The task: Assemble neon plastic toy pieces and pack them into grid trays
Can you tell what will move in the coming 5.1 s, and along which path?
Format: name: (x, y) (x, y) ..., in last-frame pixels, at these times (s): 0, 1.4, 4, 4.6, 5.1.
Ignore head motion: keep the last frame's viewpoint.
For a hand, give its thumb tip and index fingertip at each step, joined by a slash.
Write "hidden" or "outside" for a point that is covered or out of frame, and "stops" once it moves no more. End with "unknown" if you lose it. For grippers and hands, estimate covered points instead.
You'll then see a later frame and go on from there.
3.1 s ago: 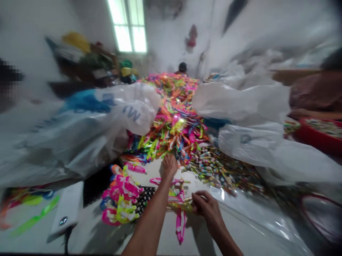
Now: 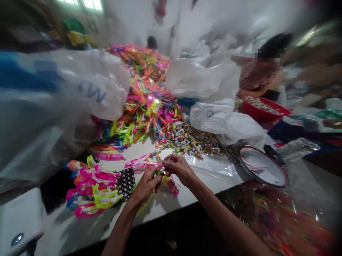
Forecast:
neon yellow plastic toy glasses piece: (150, 192) (162, 178) stops
orange plastic toy glasses piece: hidden (159, 133) (156, 154) (162, 152) (166, 149)
patterned toy stick: hidden (179, 145) (172, 159) (176, 160) (179, 159)
left hand: (162, 175)/(164, 174) (161, 139)/(160, 139) (163, 148)/(160, 155) (168, 152)/(163, 157) (173, 150)/(168, 157)
right hand: (161, 161)/(164, 161) (179, 149)/(177, 148) (171, 163)/(170, 158) (175, 162)/(173, 158) (177, 161)/(175, 158)

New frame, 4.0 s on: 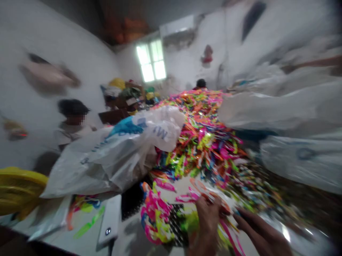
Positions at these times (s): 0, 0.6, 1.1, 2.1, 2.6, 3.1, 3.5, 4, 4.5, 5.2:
orange plastic toy glasses piece: (213, 198) (212, 198) (218, 197) (209, 200) (209, 195) (215, 208) stops
blue plastic toy glasses piece: hidden hidden hidden hidden hidden (212, 165) (211, 191) (209, 199) (214, 216) hidden
patterned toy stick: (235, 213) (243, 218) (247, 218) (232, 224) (221, 212) hidden hidden hidden hidden hidden
patterned toy stick: hidden hidden hidden hidden hidden hidden hidden hidden (246, 191) (224, 209)
left hand: (220, 193)/(217, 202) (227, 201)/(221, 205) (235, 201)/(228, 208) (224, 206)/(223, 211) (222, 203)/(220, 211) (202, 205)/(188, 191) (211, 186)/(211, 186) (217, 196)/(213, 191) (222, 206)/(221, 207) (222, 224)/(229, 222)
right hand: (234, 219)/(232, 211) (241, 220)/(237, 213) (245, 221)/(241, 214) (229, 227)/(234, 238) (220, 214)/(228, 234) (216, 174)/(218, 171) (220, 205)/(223, 206) (232, 211)/(230, 212) (255, 201)/(246, 198) (223, 200)/(226, 201)

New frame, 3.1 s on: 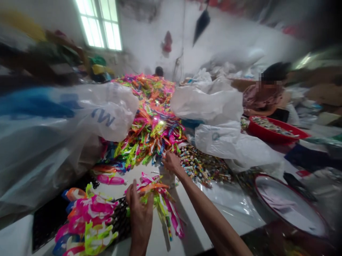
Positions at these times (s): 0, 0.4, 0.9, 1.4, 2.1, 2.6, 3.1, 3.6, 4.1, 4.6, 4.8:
blue plastic toy glasses piece: (163, 151) (160, 176) (157, 184) (160, 199) hidden hidden hidden (159, 225) (157, 231) (160, 227) (157, 227)
patterned toy stick: hidden hidden hidden (185, 168) (168, 190) (171, 192) (174, 194) (173, 195) (174, 197) (175, 203) (172, 202)
left hand: (150, 192)/(138, 182) (160, 172)/(160, 171) (164, 180)/(161, 176) (166, 188)/(166, 188) (166, 203)/(171, 199) (170, 197)/(176, 204) (170, 197)/(174, 207) (167, 194)/(176, 208) (170, 197)/(175, 218) (173, 206)/(173, 223) (171, 204)/(170, 222)
right hand: (165, 159)/(167, 155) (166, 186)/(168, 186) (174, 188)/(173, 189) (190, 174)/(185, 173) (168, 183)/(170, 182) (169, 186)/(173, 187) unknown

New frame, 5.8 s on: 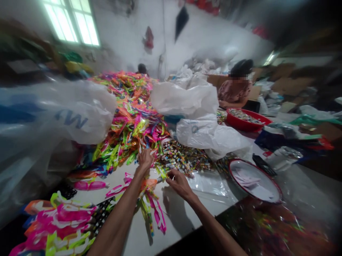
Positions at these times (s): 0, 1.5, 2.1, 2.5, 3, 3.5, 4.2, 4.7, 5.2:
pale orange plastic toy glasses piece: (146, 151) (151, 195) hidden hidden hidden (135, 173) stops
orange and white plastic toy glasses piece: hidden hidden hidden (144, 156) (141, 166) (135, 204) (130, 212) (132, 200) (147, 213)
patterned toy stick: hidden hidden hidden hidden hidden (147, 170) (143, 171) (143, 175) (155, 202)
left hand: (158, 151)/(155, 151) (158, 191)/(158, 202) (145, 163)/(147, 162) (150, 166)/(151, 159) (142, 169)/(141, 164) (145, 185)/(145, 181) (139, 186)/(143, 186) (140, 187)/(141, 197) (150, 210)/(145, 225)
right hand: (169, 180)/(168, 179) (161, 183)/(162, 180) (160, 166)/(158, 166) (166, 165)/(161, 163) unknown

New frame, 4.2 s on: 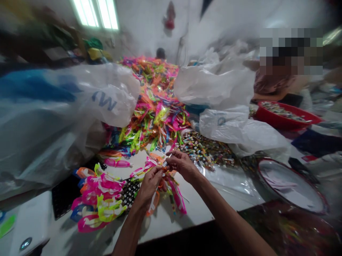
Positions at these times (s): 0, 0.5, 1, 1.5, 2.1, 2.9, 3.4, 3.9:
orange and white plastic toy glasses piece: (156, 191) (158, 181) (172, 195) (171, 192) (169, 174) (157, 169) hidden hidden
lime green plastic toy glasses piece: hidden hidden hidden hidden hidden hidden (168, 162) (159, 196)
patterned toy stick: (167, 156) (168, 160) (179, 186) (177, 184) (175, 169) hidden hidden hidden
left hand: (164, 169)/(167, 171) (165, 171)/(165, 180) (174, 193)/(169, 204) (178, 190)/(174, 199) (174, 175)/(170, 185) (165, 163)/(164, 163) (170, 156)/(171, 160) (169, 167)/(168, 173)
right hand: (166, 159)/(167, 155) (164, 163)/(169, 162) (177, 185)/(179, 184) (181, 181)/(184, 181) (175, 169)/(179, 169) (180, 163)/(180, 162) (181, 178)/(182, 180) (190, 158)/(185, 156)

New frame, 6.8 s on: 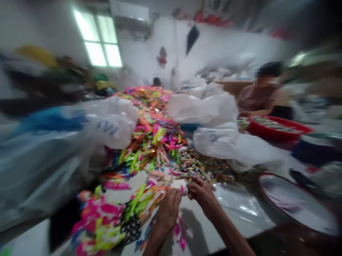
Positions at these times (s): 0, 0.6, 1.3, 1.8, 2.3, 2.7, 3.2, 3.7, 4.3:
pink and white plastic toy glasses piece: (181, 191) (161, 245) (155, 246) (156, 250) (158, 254) outside (137, 197) (130, 171) (127, 184)
patterned toy stick: (186, 178) (175, 197) (162, 211) hidden hidden hidden (142, 225) (143, 181) (133, 199)
left hand: (178, 189)/(180, 194) (174, 211)/(175, 211) (164, 219)/(166, 234) unknown
right hand: (186, 182)/(187, 175) (174, 195)/(177, 189) (164, 214)/(168, 207) unknown

